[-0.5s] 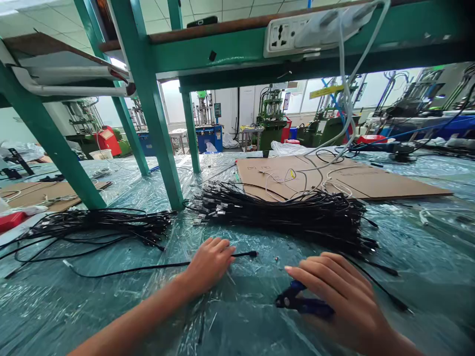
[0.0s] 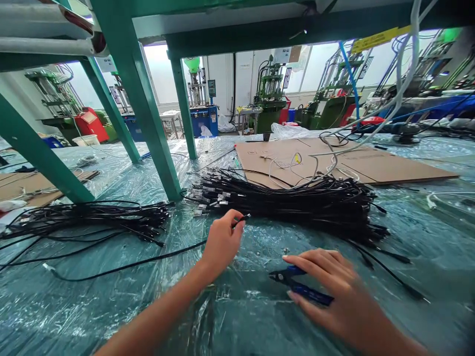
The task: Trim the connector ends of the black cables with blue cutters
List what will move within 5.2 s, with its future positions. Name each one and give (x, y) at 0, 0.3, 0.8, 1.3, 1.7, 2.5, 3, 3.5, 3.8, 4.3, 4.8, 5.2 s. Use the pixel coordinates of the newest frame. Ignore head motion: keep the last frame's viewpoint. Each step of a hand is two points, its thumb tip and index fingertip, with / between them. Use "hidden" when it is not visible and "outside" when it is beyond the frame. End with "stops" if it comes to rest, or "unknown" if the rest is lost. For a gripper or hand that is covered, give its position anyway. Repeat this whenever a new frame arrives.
blue-handled cutters: (298, 283) (299, 283) (326, 275) (330, 286) (319, 277) (313, 287) (308, 301) (304, 302) (305, 301) stops
black cable with connectors: (148, 260) (138, 271) (143, 279) (156, 279) (171, 312) (187, 312) (187, 312) (189, 312) (189, 315) (190, 319) (175, 327) (173, 327)
left hand: (246, 221)/(244, 222) (236, 221)/(235, 223) (239, 237)/(236, 237) (250, 248)/(247, 246) (265, 263)/(261, 264) (274, 271)/(261, 275) (273, 277)/(265, 282) (275, 278)/(264, 282) (276, 279)/(266, 283) (279, 277)/(269, 282) stops
right hand: (292, 282)/(284, 259) (287, 285)/(284, 258) (344, 296)/(317, 287) (347, 290)/(330, 284) (299, 276)/(302, 260) (307, 286)/(294, 260) (312, 296)/(293, 272) (311, 302)/(290, 276) (309, 300)/(289, 274) (308, 300)/(289, 276) (312, 294)/(294, 272) (310, 297)/(292, 273)

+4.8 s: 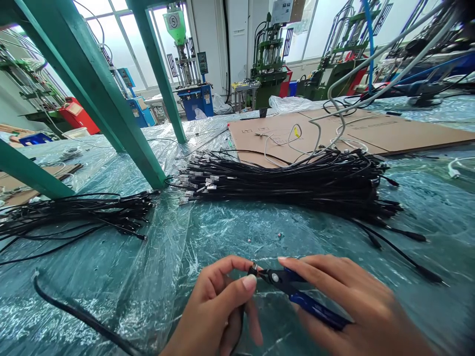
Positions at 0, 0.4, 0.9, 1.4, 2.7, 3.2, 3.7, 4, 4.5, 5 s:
left hand: (260, 269)/(258, 276) (263, 270)/(258, 276) (262, 271)/(257, 277) (260, 271)/(259, 276) (265, 273)/(260, 276) (269, 273)/(260, 278) stops
right hand: (306, 288)/(284, 263) (303, 291)/(282, 264) (301, 288)/(281, 264) (304, 284)/(284, 264) (305, 283)/(284, 266) (309, 279)/(288, 262) (309, 282)/(284, 267) (312, 278)/(289, 262) (314, 281)/(287, 266) (310, 277)/(287, 262)

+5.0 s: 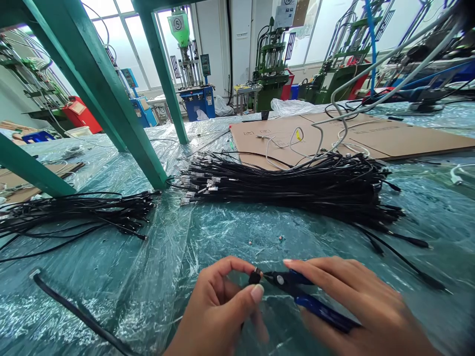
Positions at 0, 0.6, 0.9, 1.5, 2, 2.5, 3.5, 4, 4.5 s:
black cable with connectors: (121, 346) (122, 348) (140, 355) (126, 354) (125, 355) (126, 355) outside outside outside
left hand: (273, 275)/(257, 277) (273, 277)/(258, 280) (268, 277)/(260, 280) (263, 277)/(259, 284) (265, 280)/(260, 285) (267, 280)/(259, 284) (266, 279)/(259, 283) (266, 280)/(263, 284) (267, 282)/(264, 282)
right hand: (312, 281)/(289, 265) (309, 286)/(286, 268) (310, 287)/(289, 266) (303, 289)/(283, 268) (301, 292)/(282, 269) (304, 289)/(284, 266) (310, 287)/(285, 269) stops

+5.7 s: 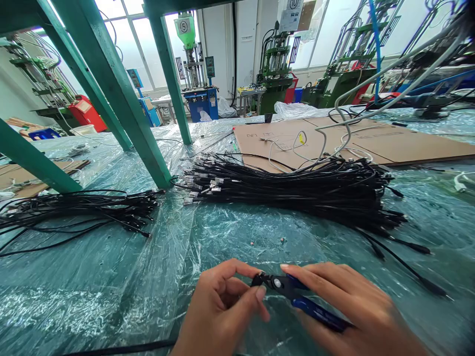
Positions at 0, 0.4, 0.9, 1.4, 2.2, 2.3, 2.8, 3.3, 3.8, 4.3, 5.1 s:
black cable with connectors: (140, 347) (138, 348) (143, 347) (140, 348) (142, 348) (143, 348) (146, 341) (145, 342) (141, 344) outside (254, 279)
left hand: (269, 285)/(263, 286) (269, 282)/(262, 287) (269, 283)/(262, 286) (266, 279)/(260, 284) (263, 284)/(261, 286) (263, 284)/(261, 286) (259, 282)/(261, 288) (257, 282)/(260, 286) (261, 283)/(261, 287) (264, 277)/(259, 284) (264, 276)/(258, 284)

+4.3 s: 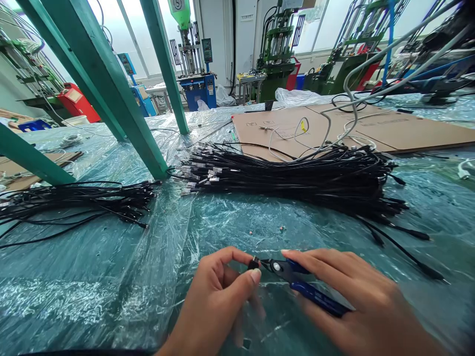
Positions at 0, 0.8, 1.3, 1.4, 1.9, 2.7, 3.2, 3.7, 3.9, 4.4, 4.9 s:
black cable with connectors: (126, 353) (253, 268) (253, 266) (254, 266) (254, 267) (254, 267) (254, 267) (254, 267) (254, 266) (159, 345) (158, 342)

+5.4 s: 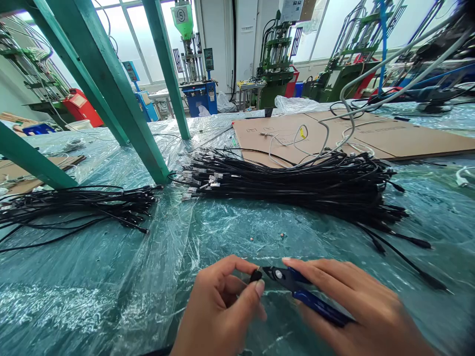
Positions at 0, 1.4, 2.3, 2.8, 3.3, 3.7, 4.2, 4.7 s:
black cable with connectors: (158, 352) (254, 273) stops

